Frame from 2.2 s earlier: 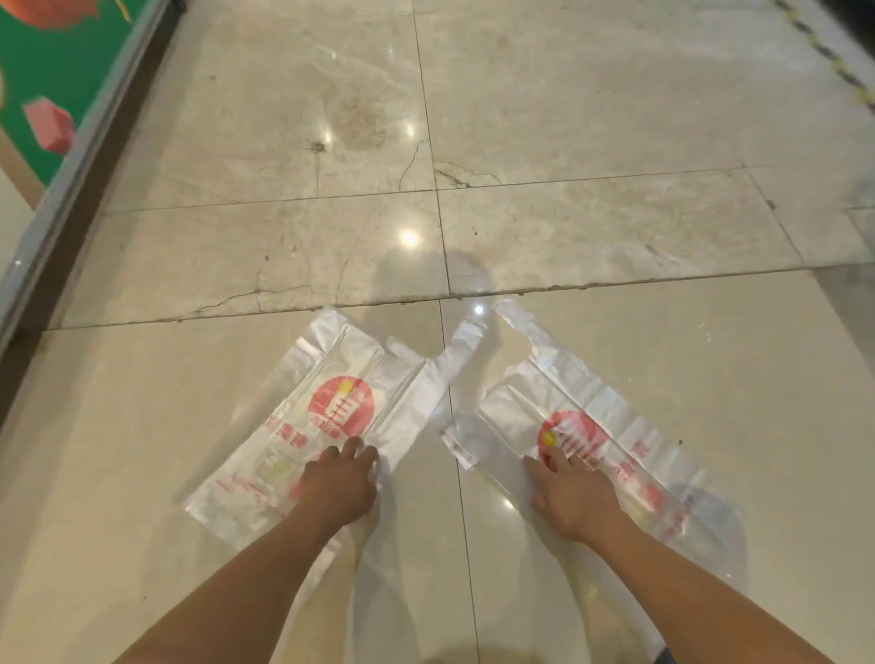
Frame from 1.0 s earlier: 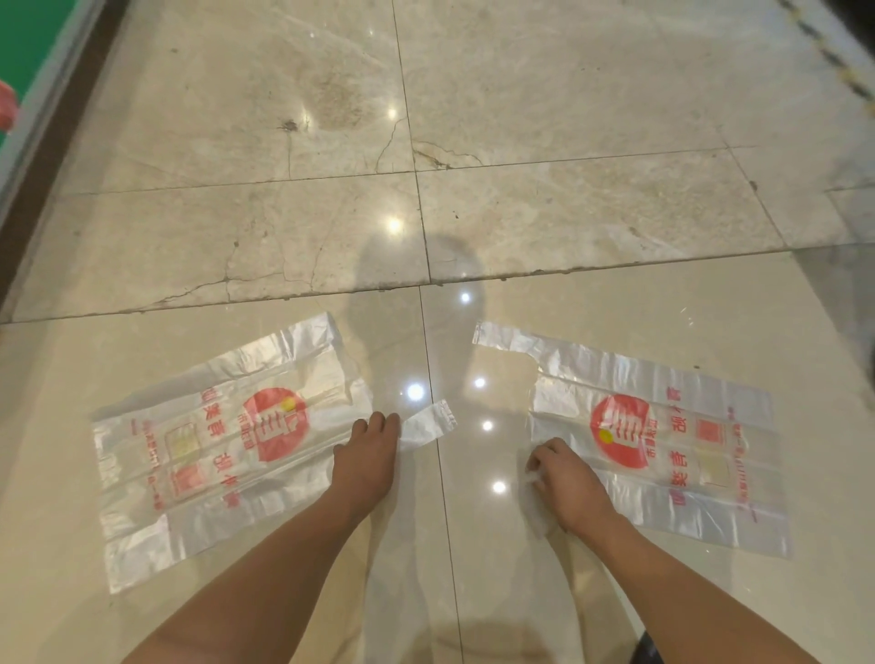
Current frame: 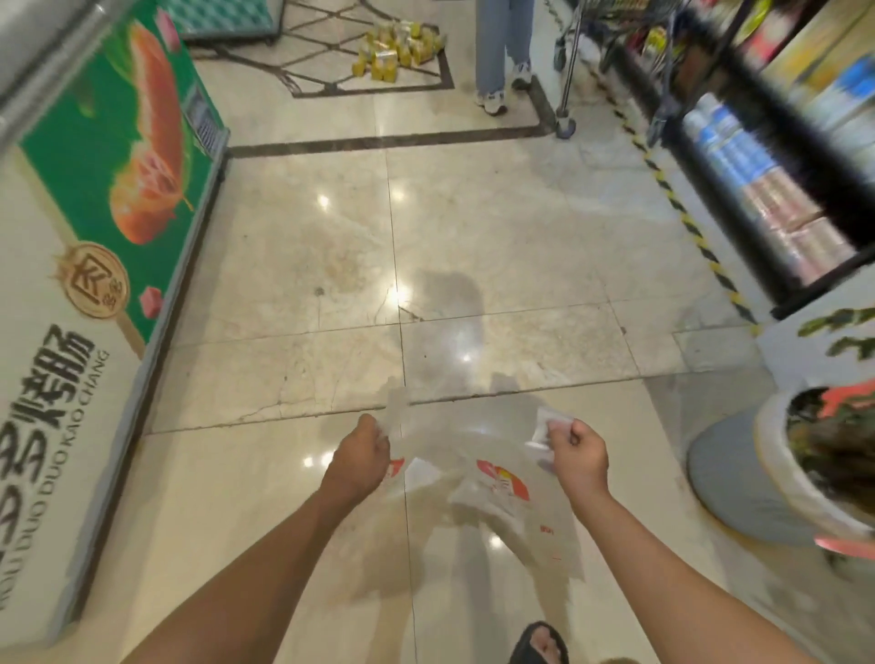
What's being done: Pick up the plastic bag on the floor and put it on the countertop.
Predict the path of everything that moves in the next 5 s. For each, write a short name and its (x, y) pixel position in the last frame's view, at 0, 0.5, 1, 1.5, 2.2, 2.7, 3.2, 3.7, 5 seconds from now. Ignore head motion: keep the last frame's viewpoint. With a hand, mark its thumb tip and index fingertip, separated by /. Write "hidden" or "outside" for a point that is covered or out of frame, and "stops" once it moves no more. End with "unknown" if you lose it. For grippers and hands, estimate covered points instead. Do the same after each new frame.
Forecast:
clear plastic bag with red logo: (391, 486) (528, 346) outside hidden hidden hidden hidden hidden hidden
clear plastic bag with red logo: (517, 504) (794, 365) outside hidden hidden hidden hidden hidden hidden
left hand: (380, 436)/(376, 444) (516, 145)/(557, 180) unknown
right hand: (555, 428)/(554, 445) outside unknown

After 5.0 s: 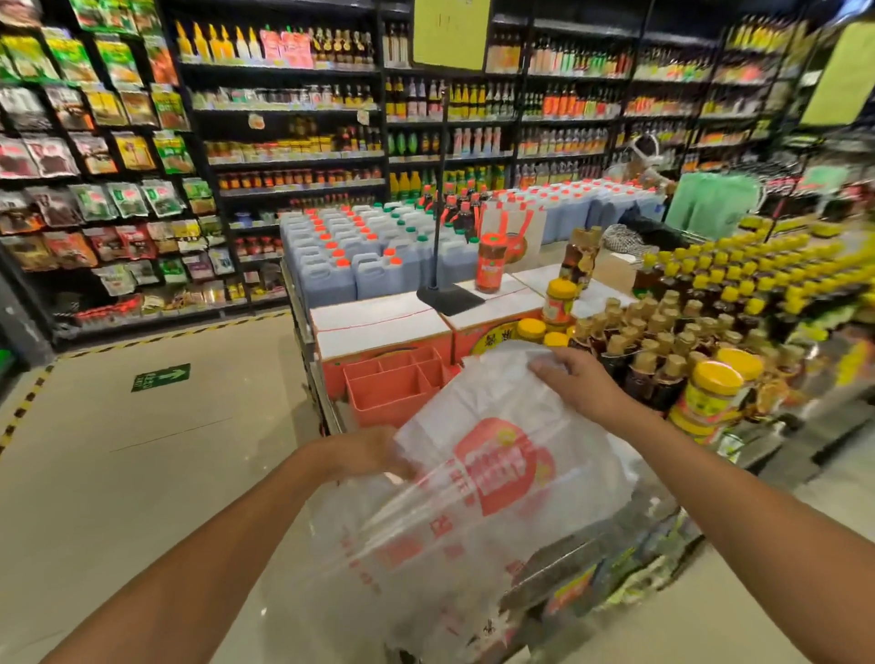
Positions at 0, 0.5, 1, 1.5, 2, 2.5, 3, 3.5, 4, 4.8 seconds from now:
clear plastic bag with red logo: (458, 500) (485, 462) (486, 464) (485, 472) (488, 475) hidden hidden hidden hidden hidden
clear plastic bag with red logo: (468, 496) (489, 456) (489, 457) (486, 464) (491, 470) (491, 470) (491, 470) (491, 470) hidden hidden
left hand: (422, 475)/(418, 475) (452, 424)/(455, 395) (456, 429)/(466, 398) (459, 455)/(476, 437) (468, 471)/(481, 455) (514, 459)/(520, 444) outside/(736, 620) unknown
right hand: (530, 361)/(543, 379) (564, 378)/(563, 364) (503, 450)/(517, 426) (497, 465)/(518, 443) (500, 466)/(515, 446) (579, 483)/(584, 464) outside unknown

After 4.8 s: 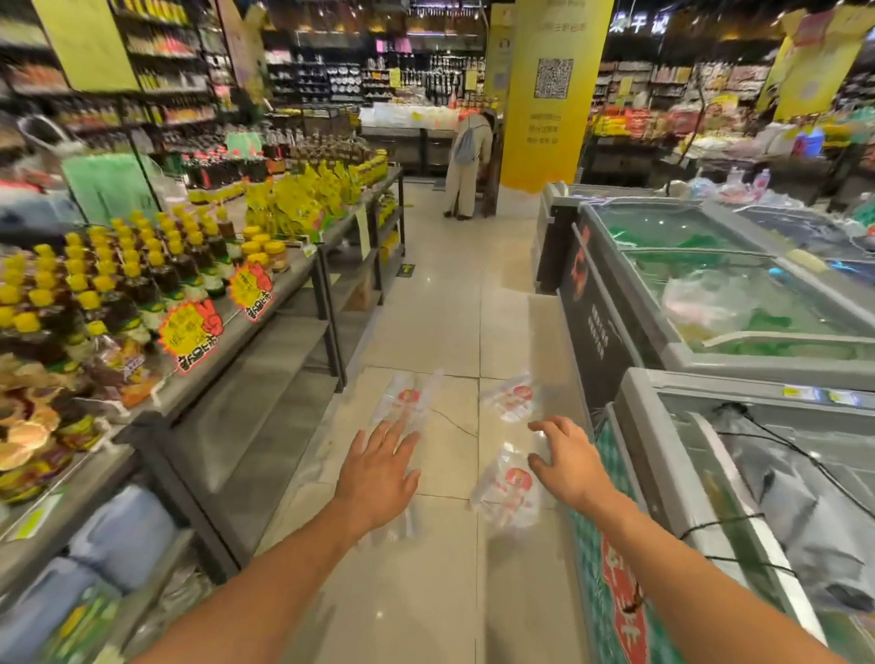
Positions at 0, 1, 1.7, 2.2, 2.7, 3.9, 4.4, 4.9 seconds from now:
clear plastic bag with red logo: (392, 520) (392, 520) (392, 520) (385, 498) (373, 487) (369, 480) stops
left hand: (417, 468)/(412, 432) (390, 352)/(385, 342) (410, 461)/(406, 453) (408, 505)/(408, 491) (395, 503)/(400, 490) (402, 501)/(395, 488) (414, 505)/(419, 492) (418, 497)/(414, 499)
right hand: (531, 460)/(533, 430) (442, 340)/(442, 330) (454, 455)/(455, 451) (471, 497)/(477, 494) (468, 501)/(470, 494) (473, 494)/(477, 493) (465, 505)/(458, 497) (469, 499)/(465, 492)

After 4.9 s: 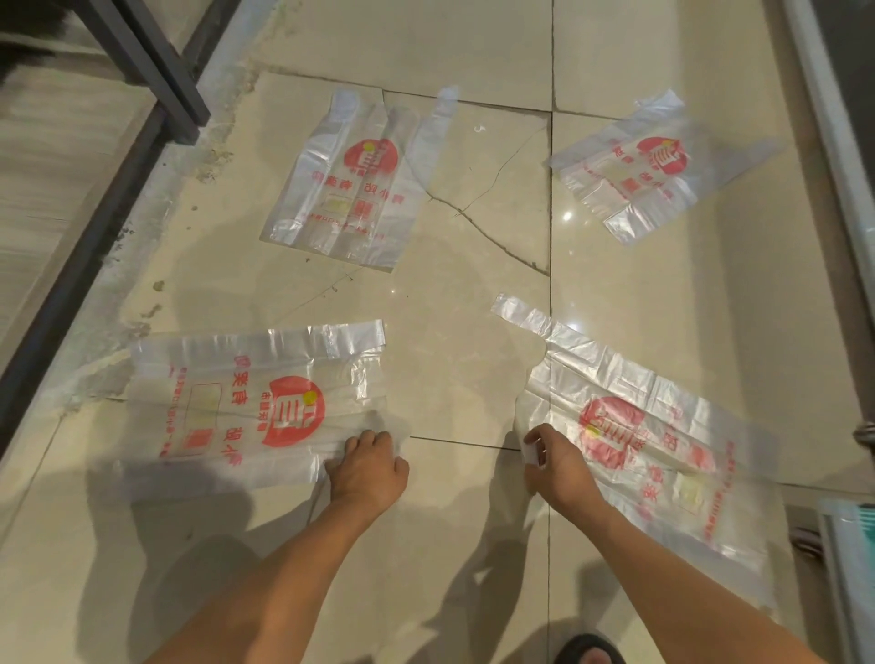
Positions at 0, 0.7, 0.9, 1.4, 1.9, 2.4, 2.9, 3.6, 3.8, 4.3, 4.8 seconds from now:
clear plastic bag with red logo: (645, 455) (641, 464) (641, 464) (621, 462) (652, 462) hidden hidden hidden hidden hidden hidden
left hand: (395, 456)/(385, 450) (387, 439)/(380, 452) (379, 448)/(381, 431) (390, 439)/(387, 422) (369, 423)/(375, 426) unknown
right hand: (536, 467)/(526, 446) (515, 465)/(498, 432) (521, 437)/(522, 441) (541, 430)/(535, 434) (568, 418)/(555, 419) unknown

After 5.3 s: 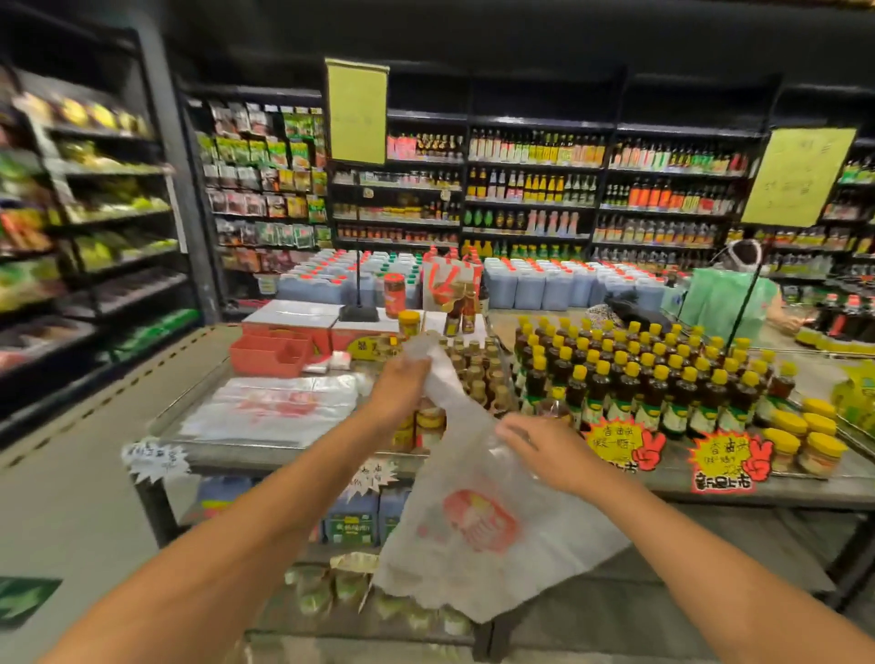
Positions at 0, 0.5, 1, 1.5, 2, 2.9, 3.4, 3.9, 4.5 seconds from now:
clear plastic bag with red logo: (479, 527) (353, 543) (305, 445) (278, 393) (251, 355) (276, 389) (275, 400) (275, 400) hidden
clear plastic bag with red logo: (484, 530) (366, 545) (311, 449) (279, 396) (253, 358) (280, 395) (290, 403) stops
left hand: (428, 363)/(437, 362) (304, 353)/(306, 345) (259, 356)/(267, 377) (246, 385)/(240, 386) (218, 335)/(224, 328) (258, 378)/(258, 366) (268, 397)/(271, 396) (268, 405)/(270, 402) (295, 337)/(297, 329)
right hand: (500, 429)/(502, 445) (366, 404)/(356, 405) (340, 338)/(334, 339) (342, 327)/(330, 325) (320, 327)/(320, 310) (343, 373)/(355, 365) (309, 404)/(318, 393) (309, 405)/(317, 397) (322, 332)/(324, 328)

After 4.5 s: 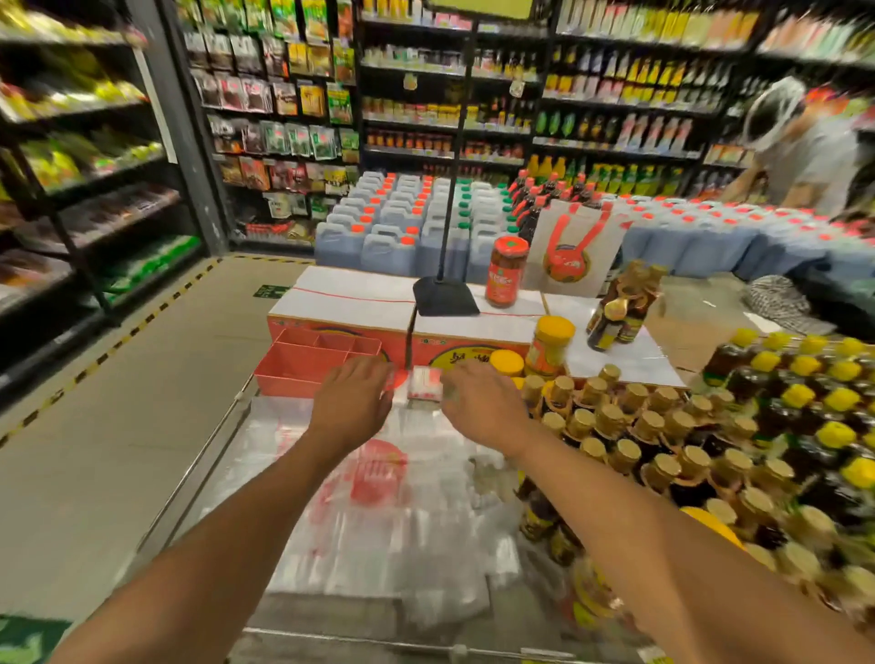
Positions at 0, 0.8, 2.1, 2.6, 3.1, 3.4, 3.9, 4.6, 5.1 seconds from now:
left hand: (385, 395)/(387, 374) outside unknown
right hand: (446, 400)/(443, 382) outside unknown

